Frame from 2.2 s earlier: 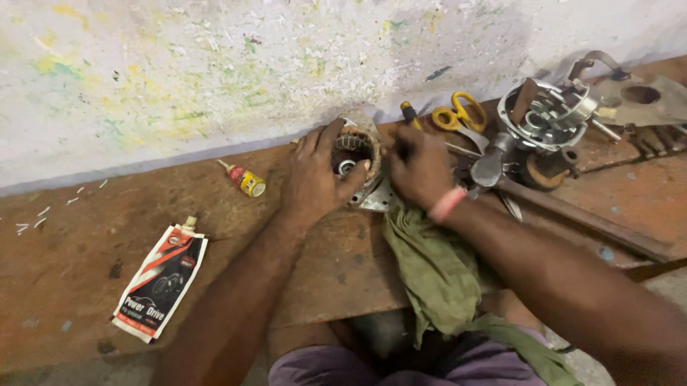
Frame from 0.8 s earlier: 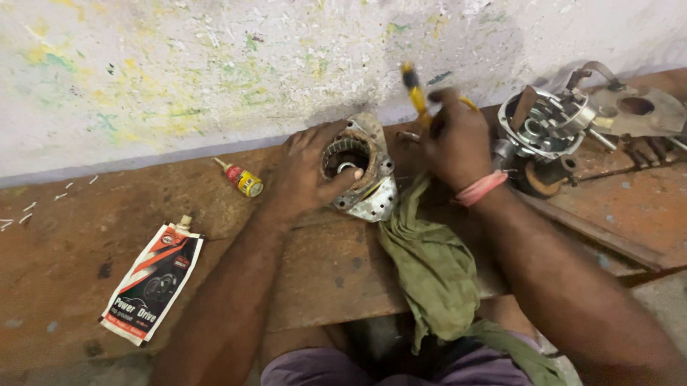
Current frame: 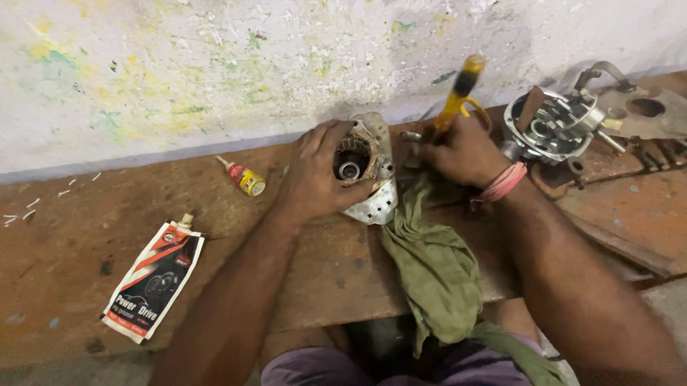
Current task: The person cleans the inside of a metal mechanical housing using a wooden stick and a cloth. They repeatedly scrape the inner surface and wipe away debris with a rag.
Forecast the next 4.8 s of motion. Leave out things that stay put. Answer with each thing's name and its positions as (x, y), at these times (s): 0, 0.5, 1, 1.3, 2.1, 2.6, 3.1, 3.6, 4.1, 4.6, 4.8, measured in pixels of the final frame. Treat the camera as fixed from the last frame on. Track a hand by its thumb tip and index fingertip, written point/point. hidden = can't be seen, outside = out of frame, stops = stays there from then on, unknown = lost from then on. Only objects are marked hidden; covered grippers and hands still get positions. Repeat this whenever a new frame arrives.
yellow and black screwdriver: (451, 109) (465, 156) (452, 177) (451, 187) (436, 198) (439, 195) (444, 191) (445, 189) (539, 69) (470, 131) (460, 121)
right hand: (419, 148)/(421, 143) (404, 150)/(409, 143) (401, 161)/(412, 157) (398, 162)/(412, 163) (397, 168)/(409, 169) (394, 167)/(405, 168) (398, 168)/(413, 168) (394, 163)/(409, 165) (491, 110)/(514, 96) (478, 147)/(482, 132) (455, 152)/(458, 145)

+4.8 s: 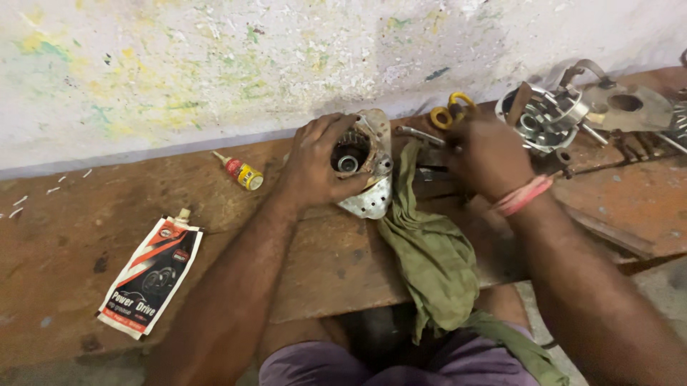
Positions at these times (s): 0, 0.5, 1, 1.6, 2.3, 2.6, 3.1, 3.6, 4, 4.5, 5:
reddish-brown sandpaper piece: (433, 158) (446, 154) (462, 150) (422, 153) (405, 148) (405, 128) (385, 141) (394, 144) (392, 150) (400, 129) (390, 135)
left hand: (365, 182)/(352, 114) (363, 176)/(349, 113) (365, 176)/(349, 115) (363, 178)/(349, 114) (368, 177)/(349, 110) (368, 180)/(351, 113) (367, 144)/(357, 109) (358, 150)/(350, 143) (378, 164)/(382, 134) (376, 183)/(353, 112) (376, 183)/(353, 112)
right hand: (449, 143)/(451, 136) (431, 178)/(417, 155) (476, 147)/(454, 140) (432, 140)/(435, 147) (394, 126)/(398, 112) (413, 120)/(418, 115) (398, 150)/(397, 152) (406, 136)/(380, 127) (395, 161)/(389, 148) (404, 137)/(416, 129) (385, 140)/(393, 131)

